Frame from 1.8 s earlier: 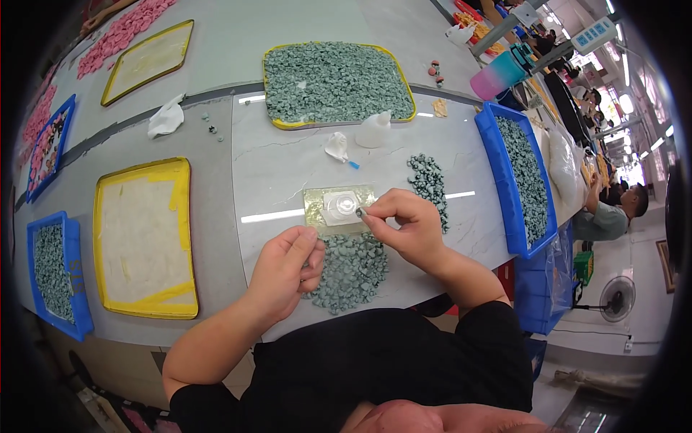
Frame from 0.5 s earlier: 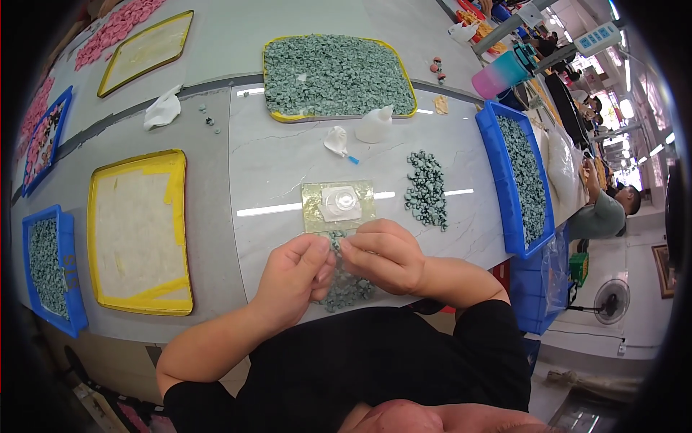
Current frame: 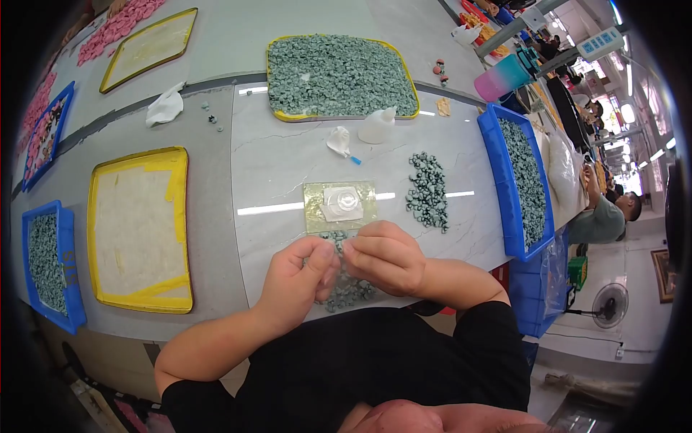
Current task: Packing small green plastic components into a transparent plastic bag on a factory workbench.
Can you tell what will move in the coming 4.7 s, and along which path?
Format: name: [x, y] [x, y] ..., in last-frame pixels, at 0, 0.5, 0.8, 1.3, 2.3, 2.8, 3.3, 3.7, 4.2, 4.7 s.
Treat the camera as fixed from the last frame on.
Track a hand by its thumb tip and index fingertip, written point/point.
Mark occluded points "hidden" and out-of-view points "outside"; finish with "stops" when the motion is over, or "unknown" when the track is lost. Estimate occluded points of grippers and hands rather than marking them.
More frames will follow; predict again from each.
small green plastic ring piece: hidden hidden hidden hidden [344, 238] [359, 224] [354, 214] [351, 206] [346, 221] [324, 240]
left hand: [326, 244]/[331, 265] [329, 247]/[335, 260] [334, 249]/[338, 260] [353, 259]/[358, 275] [337, 239]/[350, 241] [328, 241]/[339, 234] [311, 229]/[313, 224] [307, 228]/[313, 220] [305, 224]/[309, 237] [313, 231]/[318, 254]
right hand: [350, 259]/[352, 249] [352, 250]/[346, 239] [351, 248]/[348, 240] [424, 203]/[419, 194] [357, 242]/[353, 232] [371, 236]/[366, 227] unknown

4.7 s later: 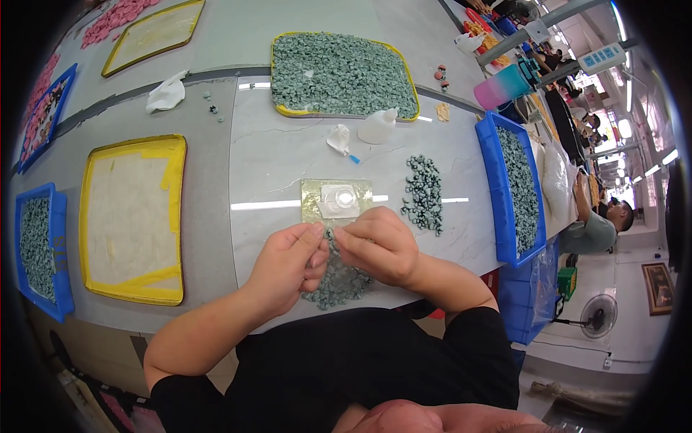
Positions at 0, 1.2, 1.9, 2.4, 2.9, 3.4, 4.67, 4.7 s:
small green plastic ring piece: [330, 233] [332, 248] hidden hidden hidden hidden hidden hidden
handful of green plastic pieces: hidden hidden hidden [279, 234] [275, 220] [285, 230] [296, 234] [296, 234]
left hand: [318, 224]/[322, 247] [320, 239]/[321, 257] [320, 227]/[324, 225] [283, 189]/[296, 202] [281, 190]/[288, 193] [293, 200]/[304, 200] [310, 212]/[323, 216] [313, 213]/[325, 215]
right hand: [346, 247]/[342, 233] [339, 255]/[339, 251] [411, 202]/[412, 195] [386, 198]/[376, 188] [386, 205]/[383, 196] [387, 204]/[386, 193] [380, 206]/[379, 206] [379, 206]/[378, 206]

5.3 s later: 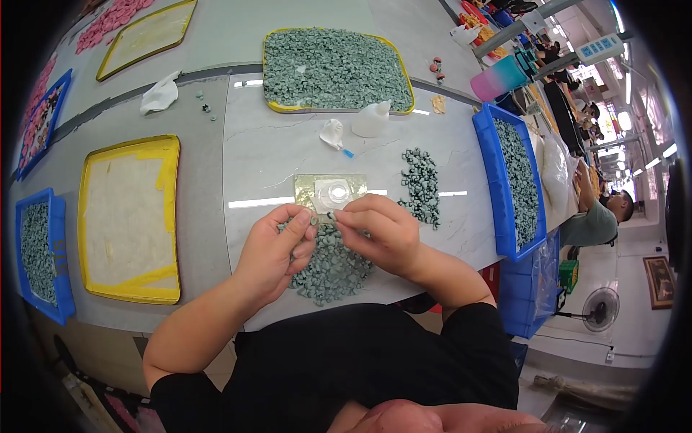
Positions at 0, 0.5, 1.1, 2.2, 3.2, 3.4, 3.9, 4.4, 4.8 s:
small green plastic ring piece: [331, 215] [315, 228] [308, 237] [311, 234] [314, 231] hidden hidden hidden hidden
small green plastic ring piece: hidden hidden hidden hidden hidden hidden [395, 200] [321, 231] [320, 231]
left hand: [305, 212]/[309, 220] [301, 207]/[299, 237] [306, 214]/[297, 250] [295, 236]/[305, 257] [308, 241]/[308, 256] [316, 243]/[314, 258] [292, 217]/[307, 217] [309, 230]/[326, 240] [308, 231]/[320, 234]
right hand: [344, 224]/[342, 214] [334, 238]/[327, 227] [331, 253]/[319, 239] [322, 242]/[319, 235] [326, 240]/[321, 232] [347, 232]/[339, 222] [398, 205]/[389, 194] [337, 238]/[330, 225] [341, 240]/[332, 230]

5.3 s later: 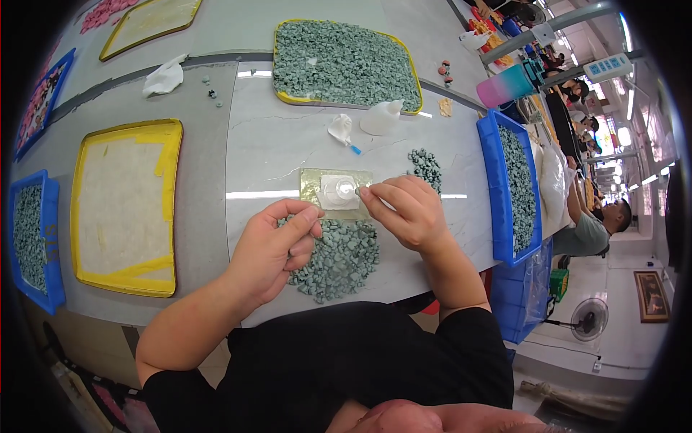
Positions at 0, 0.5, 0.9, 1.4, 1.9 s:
small green plastic ring piece: [357, 191] [350, 191] [344, 212] [324, 229] [318, 232]
left hand: [311, 212]/[320, 214] [302, 209]/[314, 210] [311, 214]/[307, 240] [312, 216]/[310, 245] [309, 228]/[312, 240]
right hand: [375, 203]/[370, 191] [369, 203]/[363, 194] [353, 219]/[353, 212] [341, 241]/[337, 230] [328, 246]/[328, 234]

